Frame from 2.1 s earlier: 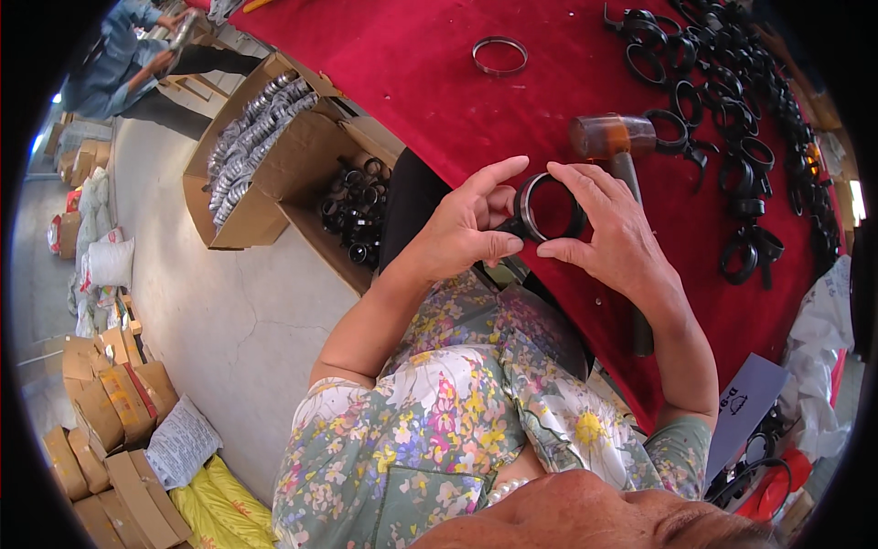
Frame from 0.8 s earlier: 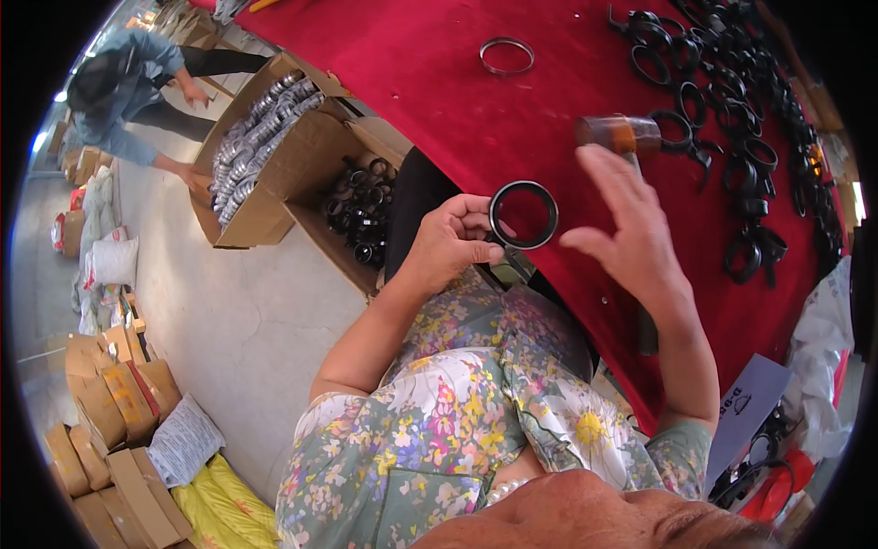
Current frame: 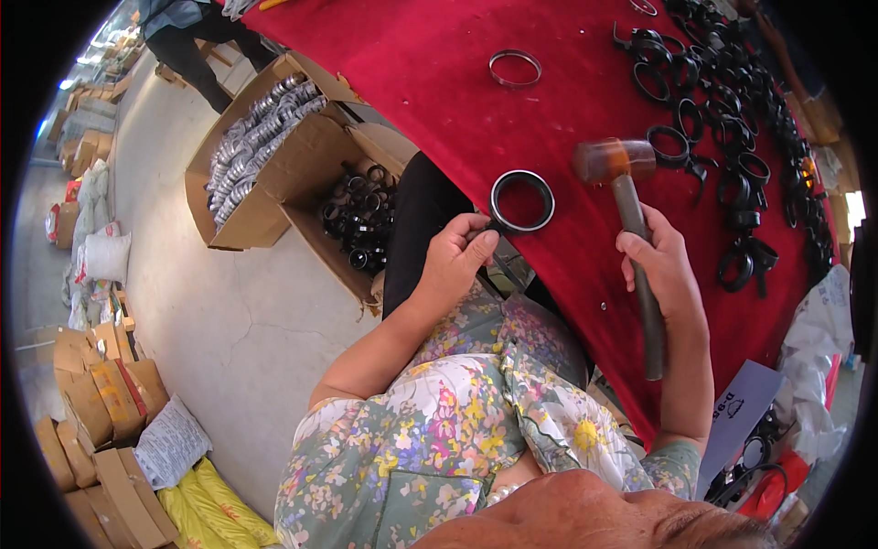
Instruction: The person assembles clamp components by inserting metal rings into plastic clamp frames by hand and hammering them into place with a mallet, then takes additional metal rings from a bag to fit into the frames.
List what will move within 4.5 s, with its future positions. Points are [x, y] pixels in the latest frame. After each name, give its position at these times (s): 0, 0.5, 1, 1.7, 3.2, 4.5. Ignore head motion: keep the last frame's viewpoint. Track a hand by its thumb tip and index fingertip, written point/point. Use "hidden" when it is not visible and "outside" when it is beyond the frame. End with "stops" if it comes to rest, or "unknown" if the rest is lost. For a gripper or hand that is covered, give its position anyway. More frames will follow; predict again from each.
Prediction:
mallet with amber head: [631, 213] [618, 226] [564, 227] [556, 155] [621, 166] [520, 213]
black clamp frame with metal insert: [521, 202] [515, 189] [491, 207] [517, 187] [510, 187] [465, 206]
left hand: [493, 234]/[494, 224] [483, 217]/[474, 204] [485, 219]/[477, 206] [491, 217]/[481, 202] [483, 216]/[472, 203] [490, 219]/[467, 189]
right hand: [622, 236]/[624, 206] [616, 273]/[631, 220] [577, 261]/[582, 198] [571, 188]/[576, 142] [618, 212]/[631, 158] [541, 244]/[537, 186]

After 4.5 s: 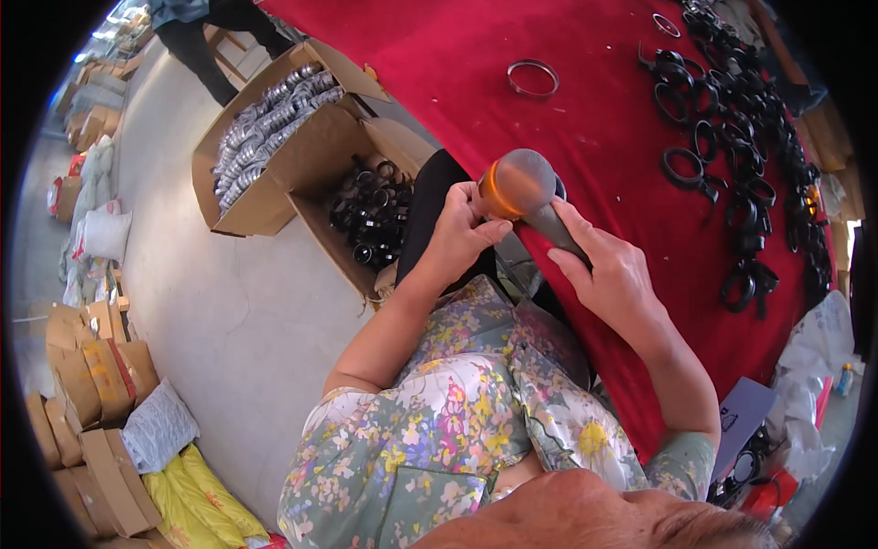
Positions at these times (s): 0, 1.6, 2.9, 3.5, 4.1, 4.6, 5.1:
mallet with amber head: [545, 220] [569, 155] [674, 210] stops
black clamp frame with metal insert: [483, 209] [524, 184] hidden hidden hidden hidden hidden
silver metal ring: [532, 78] [532, 78] [532, 78] [532, 78] [530, 128] [537, 160] [535, 170]
black plastic clamp frame: [683, 166] [683, 166] [687, 165] [559, 146] [473, 152] [478, 159] [496, 155]
left hand: [507, 224]/[486, 192] [499, 208]/[478, 185] [557, 132]/[559, 108] [555, 210]/[563, 175] [467, 197]/[479, 175] [473, 201]/[484, 182] [492, 203]/[502, 177]
right hand: [559, 251]/[560, 195] [561, 186]/[566, 142] [692, 189]/[686, 164] [560, 149]/[576, 150] [541, 119]/[534, 129] [542, 174]/[533, 120] [548, 189]/[527, 140]

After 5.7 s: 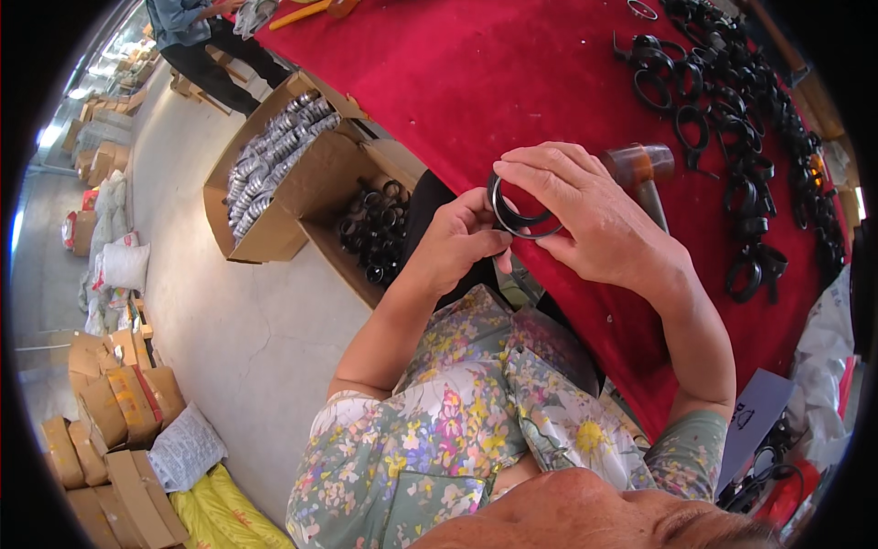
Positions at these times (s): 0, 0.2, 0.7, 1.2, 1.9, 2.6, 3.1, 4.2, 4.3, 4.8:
mallet with amber head: [649, 202] [649, 202] [649, 202] [649, 202] [649, 202] [649, 202] [649, 202] [649, 202] [655, 220] [640, 230]
silver metal ring: [528, 207] [534, 206] [538, 213] [534, 217] [539, 216] [542, 215] [542, 220] [531, 216] [532, 218] [527, 212]
black plastic clamp frame: [520, 200] [531, 208] [535, 215] [531, 220] [535, 218] [538, 218] [538, 223] [530, 218] [531, 219] [525, 213]
left hand: [505, 236]/[517, 212] [509, 247]/[523, 222] [509, 252]/[524, 226] [503, 260]/[517, 238] [511, 255]/[523, 232] [508, 252]/[526, 230] [509, 258]/[526, 234] [496, 248]/[496, 237] [500, 249]/[494, 234] [497, 249]/[482, 235]
right hand: [545, 224]/[505, 166] [552, 230]/[510, 165] [555, 239]/[516, 175] [555, 252]/[513, 175] [552, 249]/[519, 185] [556, 247]/[521, 182] [553, 252]/[525, 191] [649, 230]/[670, 179] [655, 256]/[678, 212] [633, 274]/[638, 239]

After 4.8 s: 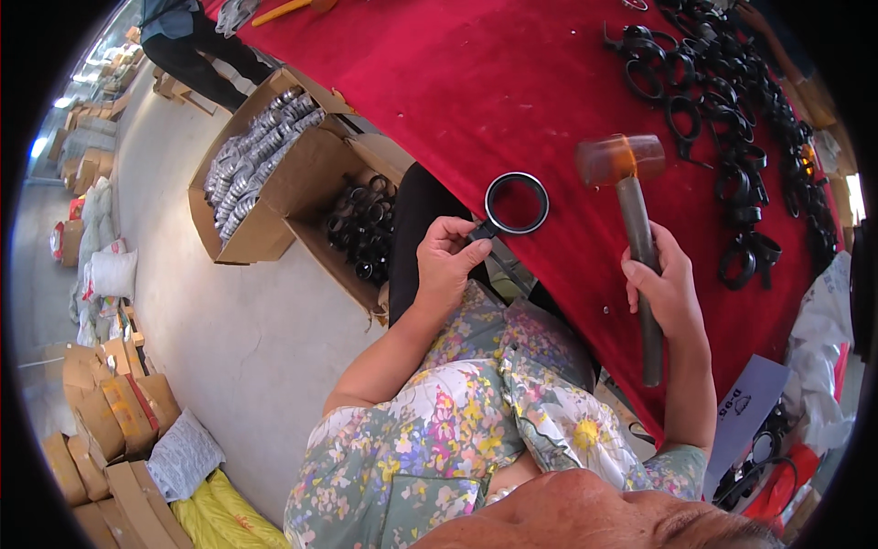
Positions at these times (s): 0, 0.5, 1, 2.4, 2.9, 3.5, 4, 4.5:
mallet with amber head: [635, 220] [608, 245] [580, 186] [556, 247] [627, 240] [573, 173] [511, 179] [503, 207]
silver metal ring: [517, 203] [517, 198] [518, 202] [483, 200] [507, 190] [509, 187] [506, 196] [514, 185]
black plastic clamp frame: [516, 205] [515, 199] [517, 203] [480, 215] [506, 193] [507, 190] [503, 199] [511, 188]
left hand: [488, 242]/[472, 228] [489, 238]/[472, 225] [491, 240]/[475, 226] [489, 236]/[462, 218] stops
right hand: [627, 263]/[630, 228] [616, 293]/[629, 234] [595, 234]/[596, 172] [584, 291]/[578, 231] [625, 285]/[644, 227] [592, 212]/[596, 154] [559, 229]/[536, 168] [551, 252]/[527, 190]

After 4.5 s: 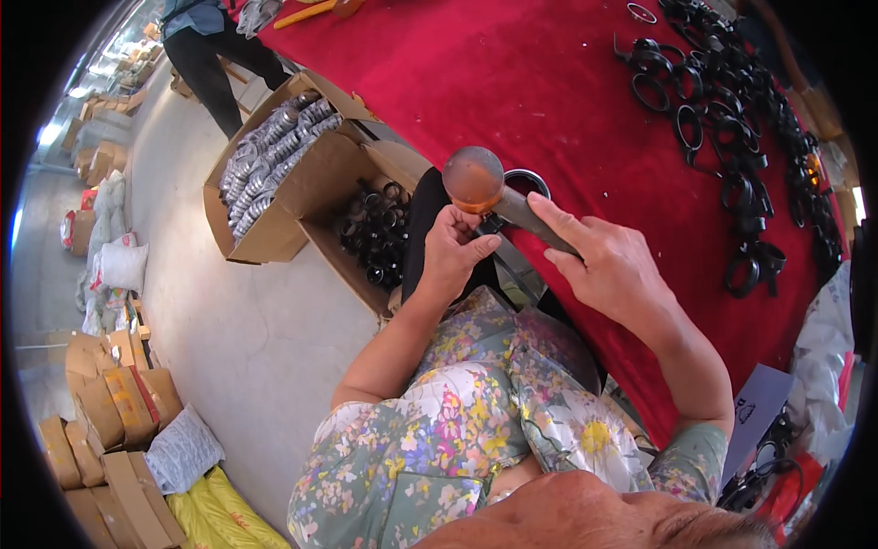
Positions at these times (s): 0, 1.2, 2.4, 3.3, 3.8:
mallet with amber head: [514, 209] [624, 217] stops
silver metal ring: [525, 189] [574, 243] hidden hidden hidden
black plastic clamp frame: [523, 192] [570, 244] hidden hidden hidden
black plastic clamp frame: [689, 129] [689, 129] [589, 131] [579, 78] [579, 90]
left hand: [499, 235]/[475, 216] [532, 274]/[517, 242] [575, 194]/[580, 164] [582, 76]/[574, 66] [579, 94]/[573, 77]
right hand: [560, 254]/[538, 192] [561, 277]/[570, 195] [633, 222]/[634, 210] [738, 207]/[755, 194] [743, 216]/[753, 194]

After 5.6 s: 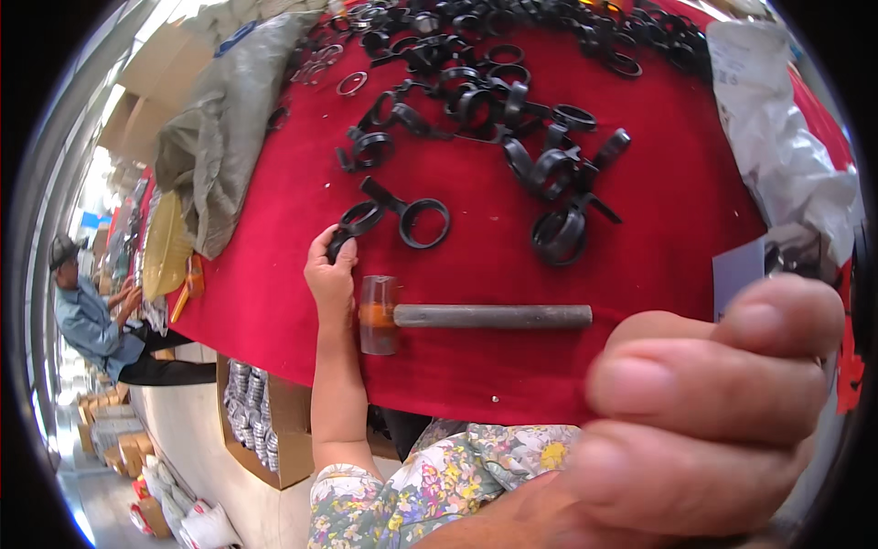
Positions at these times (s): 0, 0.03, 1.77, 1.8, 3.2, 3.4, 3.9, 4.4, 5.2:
black plastic clamp frame: [359, 220] [355, 224] hidden hidden [356, 224] [362, 224] [374, 223] stops
right hand: [750, 438]/[753, 463] [745, 454]/[746, 481] [337, 528]/[323, 532] [325, 522]/[309, 524] [409, 353]/[380, 326] [407, 344]/[363, 317] stops

